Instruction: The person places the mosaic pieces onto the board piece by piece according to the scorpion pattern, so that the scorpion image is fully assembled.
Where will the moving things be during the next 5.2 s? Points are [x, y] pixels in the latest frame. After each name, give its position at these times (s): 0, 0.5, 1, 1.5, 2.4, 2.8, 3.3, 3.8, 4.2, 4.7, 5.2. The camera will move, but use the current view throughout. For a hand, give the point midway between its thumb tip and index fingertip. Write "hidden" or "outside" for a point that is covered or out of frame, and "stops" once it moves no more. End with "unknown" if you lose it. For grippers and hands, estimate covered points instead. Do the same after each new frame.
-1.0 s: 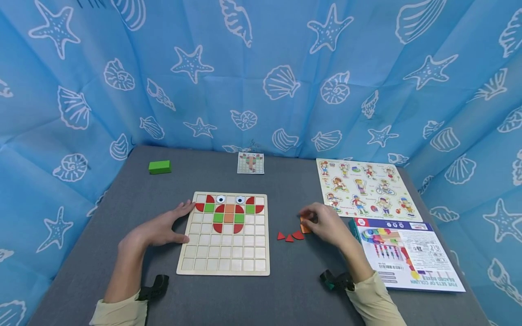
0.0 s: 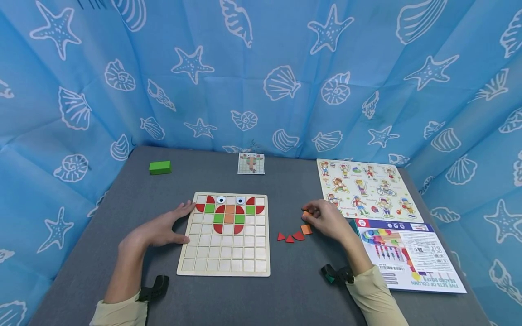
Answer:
orange square tile: [306, 215] [306, 213] [281, 217] [240, 229] [228, 229] stops
orange square tile: [307, 229] [307, 229] [307, 229] [307, 229] [307, 229] [307, 229] [307, 230] [307, 230] [304, 228] [279, 228] [247, 238]
right hand: [307, 215] [309, 213] [288, 217] [247, 230] [238, 231] [258, 231] [295, 226] [309, 231] [308, 227] [286, 228] [254, 236]

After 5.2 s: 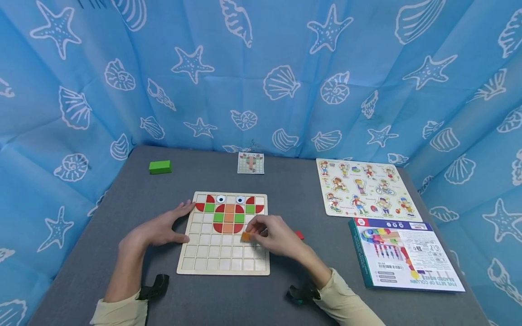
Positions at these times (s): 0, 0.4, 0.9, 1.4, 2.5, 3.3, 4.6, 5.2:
orange square tile: [246, 237] [228, 239] stops
red quarter-circle tile: [299, 235] [299, 235] [299, 235] hidden [299, 235] [294, 234] [225, 252] [226, 250]
right hand: [254, 235] [234, 237] [237, 239] [273, 238] [304, 236] [301, 235] [233, 255] [233, 254]

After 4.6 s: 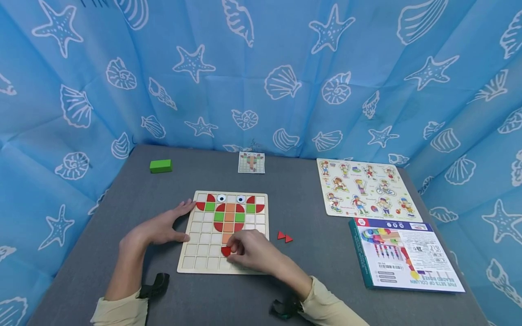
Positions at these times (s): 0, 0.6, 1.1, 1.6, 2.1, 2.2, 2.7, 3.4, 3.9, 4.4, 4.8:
small red triangle tile: [281, 235] [281, 235] [281, 235] [281, 235] [281, 234] [277, 233] [247, 249] [236, 253] stops
right hand: [233, 254] [234, 253] [267, 239] [285, 235] [285, 235] [283, 234] [253, 248] [242, 251] [271, 241] [291, 240] [292, 241]

